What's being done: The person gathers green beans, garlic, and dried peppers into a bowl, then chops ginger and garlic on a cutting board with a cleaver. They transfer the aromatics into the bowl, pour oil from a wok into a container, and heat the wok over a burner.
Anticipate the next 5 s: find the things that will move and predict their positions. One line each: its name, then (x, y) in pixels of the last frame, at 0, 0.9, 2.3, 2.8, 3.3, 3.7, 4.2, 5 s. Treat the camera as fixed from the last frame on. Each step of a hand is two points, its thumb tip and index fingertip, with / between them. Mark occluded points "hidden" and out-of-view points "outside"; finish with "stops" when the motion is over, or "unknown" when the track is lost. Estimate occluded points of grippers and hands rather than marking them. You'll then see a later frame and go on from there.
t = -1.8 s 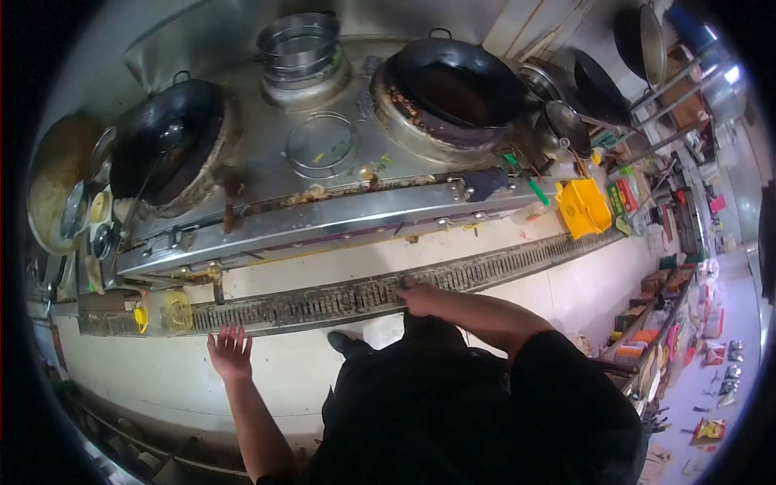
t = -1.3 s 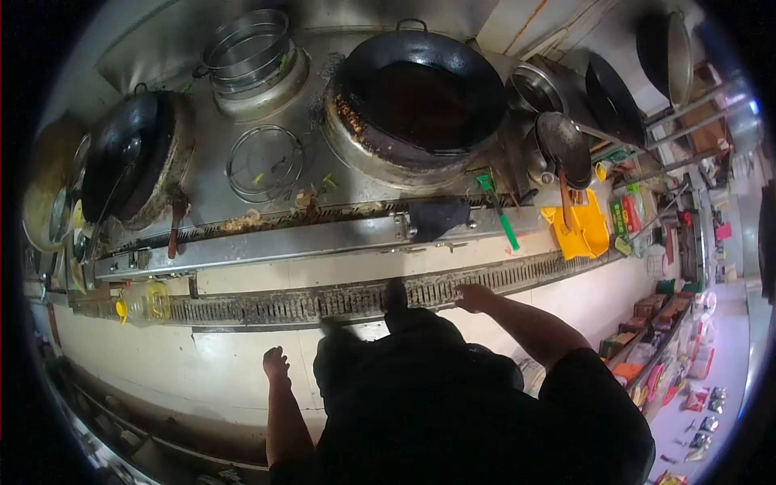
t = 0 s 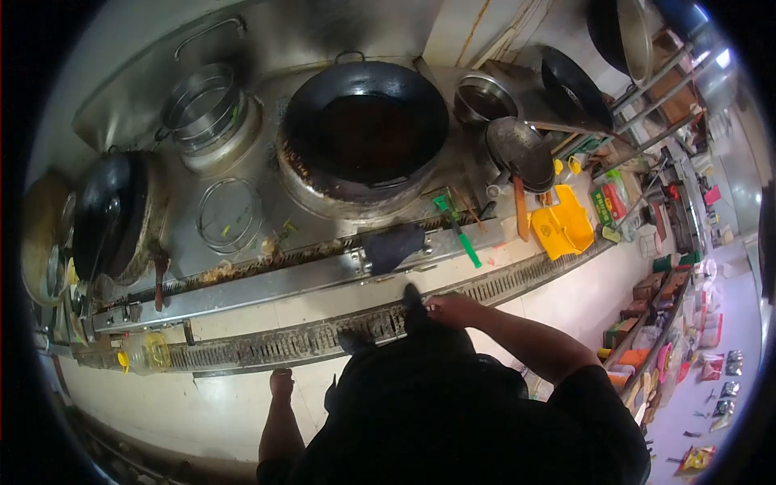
large black two-handled wok: (365, 124) (365, 124) (365, 124) (366, 127) (368, 142) (387, 146) (429, 111) (455, 111)
left hand: (294, 376)/(290, 371) (331, 339)/(327, 338) (351, 299)/(350, 302) (380, 183)/(381, 186) (385, 217)/(382, 216) (412, 229)/(406, 221) (473, 190)/(471, 185) (505, 174)/(502, 171)
right hand: (433, 312)/(431, 306) (558, 234)/(543, 229) (575, 227)/(563, 228) (472, 203)/(459, 205) (436, 189)/(431, 186) (463, 201)/(460, 196) (499, 183)/(496, 182) (514, 189)/(512, 187)

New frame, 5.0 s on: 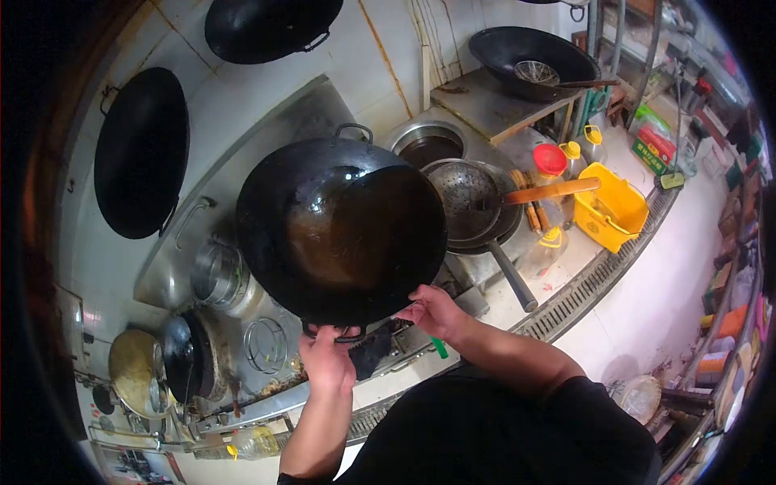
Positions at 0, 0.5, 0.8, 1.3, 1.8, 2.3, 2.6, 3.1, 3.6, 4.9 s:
large black two-handled wok: (342, 230) (343, 225) (343, 223) (343, 219) (345, 213) (345, 194) (353, 182) (365, 169) (372, 169) (311, 269)
left hand: (330, 325)/(328, 322) (336, 323)/(325, 308) (334, 319)/(329, 307) (334, 315)/(329, 305) (343, 310)/(331, 293) (354, 307)/(337, 282) (364, 305)/(344, 272) (376, 313)/(347, 271) (384, 317)/(345, 274) (309, 337)/(310, 336)
right hand: (412, 293)/(408, 293) (412, 292)/(401, 288) (412, 293)/(399, 288) (411, 293)/(397, 287) (408, 292)/(393, 287) (405, 286)/(388, 279) (401, 282)/(382, 271) (402, 281)/(382, 268) (403, 283)/(380, 272) (362, 290)/(358, 293)

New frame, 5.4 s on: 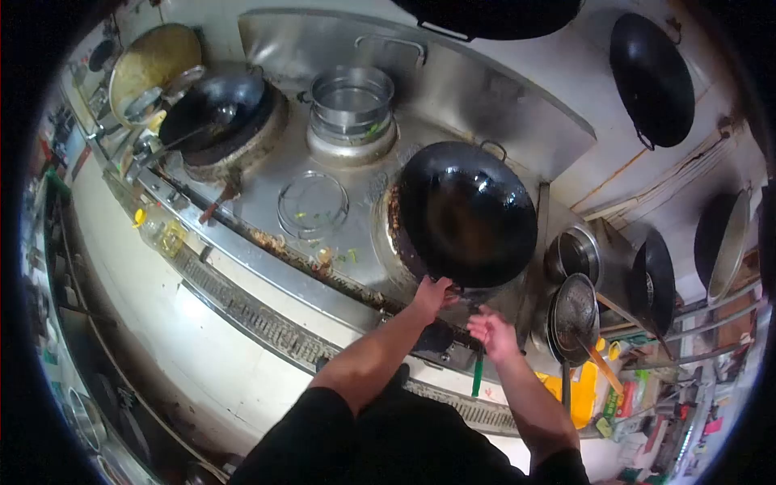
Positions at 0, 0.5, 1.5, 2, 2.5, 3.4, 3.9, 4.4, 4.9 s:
left hand: (446, 278)/(445, 276) (341, 382)/(341, 383) (292, 296)/(291, 294) (321, 315)/(321, 309) stops
right hand: (484, 318)/(478, 312) (426, 418)/(426, 411) (427, 403)/(425, 400) (429, 381)/(427, 384) (442, 366)/(441, 368) stops

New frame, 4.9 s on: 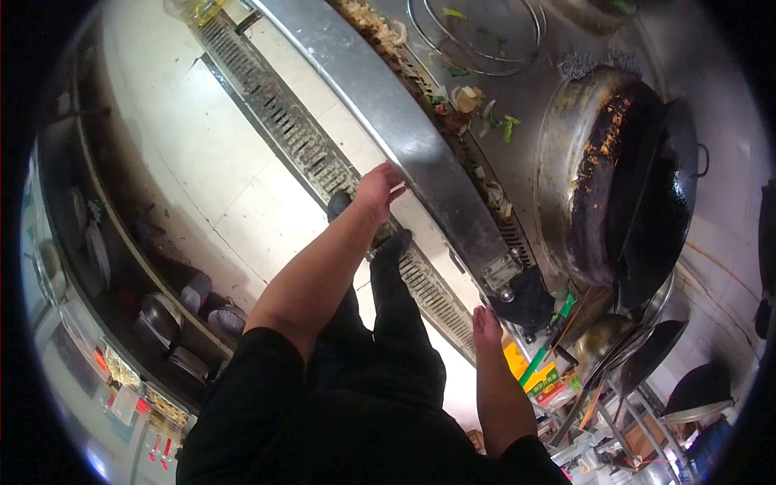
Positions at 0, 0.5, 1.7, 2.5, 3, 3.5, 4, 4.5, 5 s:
left hand: (394, 175)/(403, 164) (285, 262)/(282, 256) (124, 160)/(129, 161) (145, 28)/(148, 30) (159, 17)/(162, 18) outside outside outside outside
right hand: (488, 307)/(485, 306) (490, 305)/(484, 306) (166, 27)/(174, 35) (263, 60)/(257, 64) (285, 51)/(311, 60) (277, 35)/(293, 40) (277, 30)/(292, 39) (276, 30)/(293, 37) (289, 52)/(309, 68)

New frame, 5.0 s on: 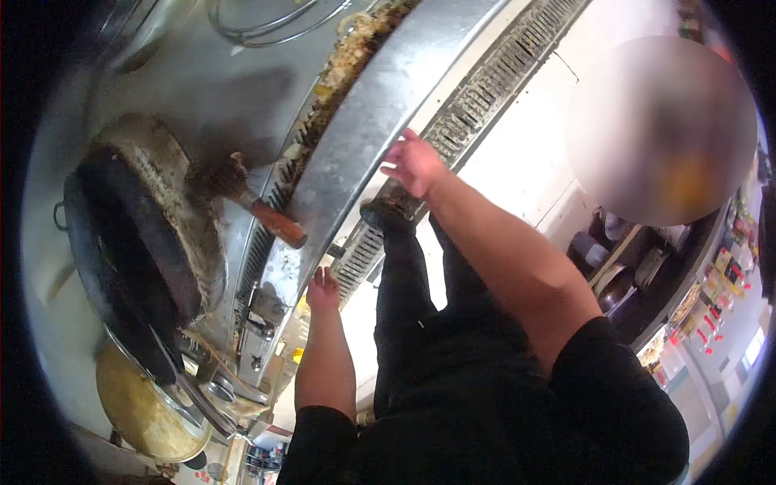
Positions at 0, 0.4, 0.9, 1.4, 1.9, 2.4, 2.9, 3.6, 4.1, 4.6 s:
black wok with food scraps: (119, 273) (119, 273) (119, 273) (119, 273) (119, 273) (119, 273) (122, 271) (156, 344) (221, 385) (217, 384)
small steel bowl: (216, 393) (216, 393) (216, 393) (216, 393) (231, 410) stops
long steel ladle: (120, 249) (120, 249) (120, 249) (119, 252) (116, 260) (116, 261) (119, 265) (90, 269) (173, 331) (182, 329)
grey-beige rag: (192, 386) (192, 386) (192, 386) (192, 386) (192, 386) (192, 386) (193, 376) (257, 443) (309, 449) (294, 443)
left hand: (305, 274)/(315, 269) (321, 328)/(335, 330) (193, 403)/(198, 371) (229, 388)/(229, 382) (239, 408)/(238, 404) (236, 390)/(233, 388) (170, 371)/(177, 363) (249, 444)/(240, 435) (302, 454)/(294, 442) (293, 455)/(296, 435)
right hand: (387, 155)/(394, 133) (406, 153)/(402, 153) (259, 383)/(273, 386) (216, 397)/(234, 398) (205, 414)/(225, 407) (186, 408)/(206, 405) (202, 408)/(213, 410) (239, 435)/(236, 439) (281, 430)/(281, 427) (284, 432)/(278, 427)

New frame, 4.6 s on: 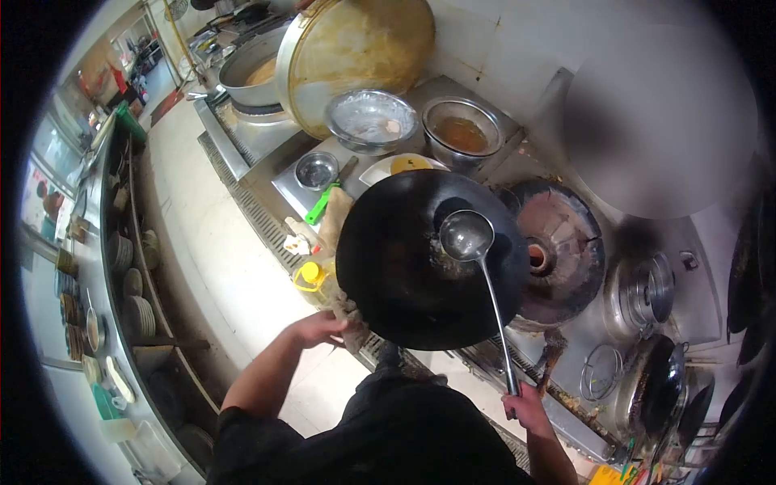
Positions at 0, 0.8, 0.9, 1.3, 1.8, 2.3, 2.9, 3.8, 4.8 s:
long steel ladle: (466, 235) (602, 284) (613, 309) (614, 369) (610, 361) stops
green-handled stick lighter: (327, 195) (316, 208) (313, 213) (268, 255) (543, 368) (599, 382) (637, 343) (543, 269) (653, 329)
left hand: (344, 323)/(352, 326) (309, 233)/(303, 232) (300, 243)/(296, 243) (263, 298)/(256, 285) (512, 410)/(511, 397) (487, 431)/(484, 417) (418, 395)/(411, 390) (448, 347)/(452, 348) (482, 402)/(478, 403)
right hand: (504, 400)/(508, 396) (530, 433)/(532, 430) (541, 432)/(541, 433) (555, 438)/(554, 441) (571, 421)/(574, 412) (588, 397)/(586, 398) (625, 368)/(628, 366) (547, 273)/(555, 273) (639, 355)/(638, 361)

